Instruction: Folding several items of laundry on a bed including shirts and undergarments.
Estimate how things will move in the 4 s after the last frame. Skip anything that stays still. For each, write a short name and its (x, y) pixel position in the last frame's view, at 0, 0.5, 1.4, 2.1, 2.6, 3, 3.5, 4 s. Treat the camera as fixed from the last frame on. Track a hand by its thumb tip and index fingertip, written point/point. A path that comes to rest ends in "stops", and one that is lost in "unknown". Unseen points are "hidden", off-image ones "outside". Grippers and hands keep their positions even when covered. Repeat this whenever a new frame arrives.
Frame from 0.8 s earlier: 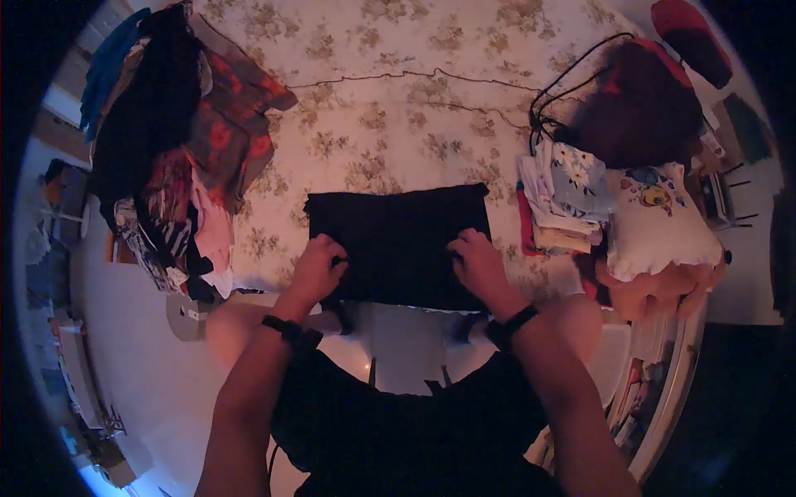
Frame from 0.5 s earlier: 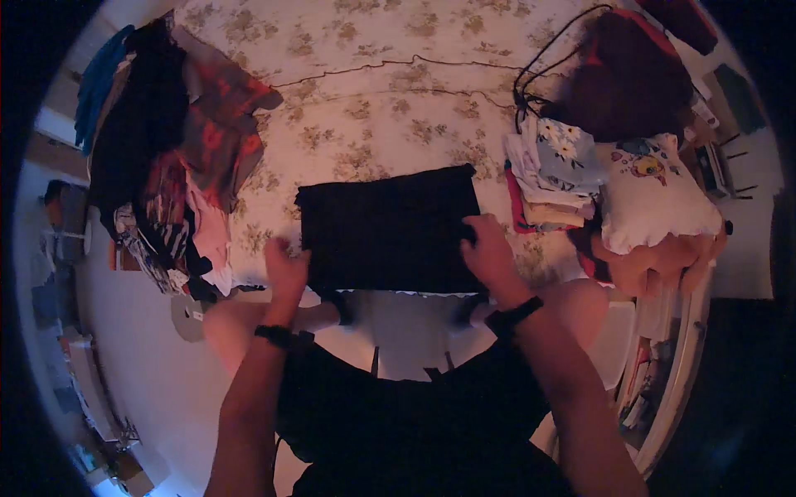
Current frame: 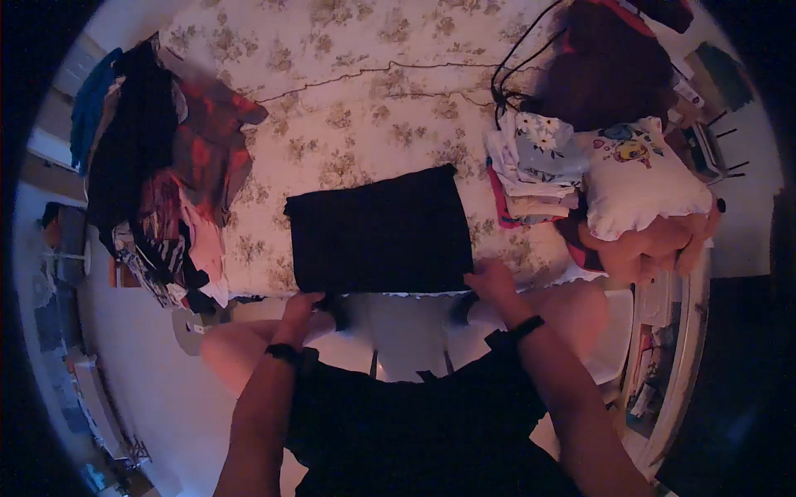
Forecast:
black garment: (378, 236) (360, 225) (363, 216) (375, 233) (378, 239) (363, 239) (355, 239) (383, 221)
left hand: (320, 294)/(318, 293) (263, 247)/(268, 245) (286, 211)/(280, 215) (279, 213)/(289, 231) (281, 227)/(290, 244) (294, 233)/(296, 235) (317, 224)/(313, 225) (400, 226)/(393, 224)
right hand: (468, 278)/(479, 273) (457, 210)/(454, 203) (437, 186)/(453, 186) (459, 185)/(468, 193) (465, 200)/(474, 205) (427, 200)/(436, 195) (371, 236)/(371, 230) (426, 201)/(430, 201)

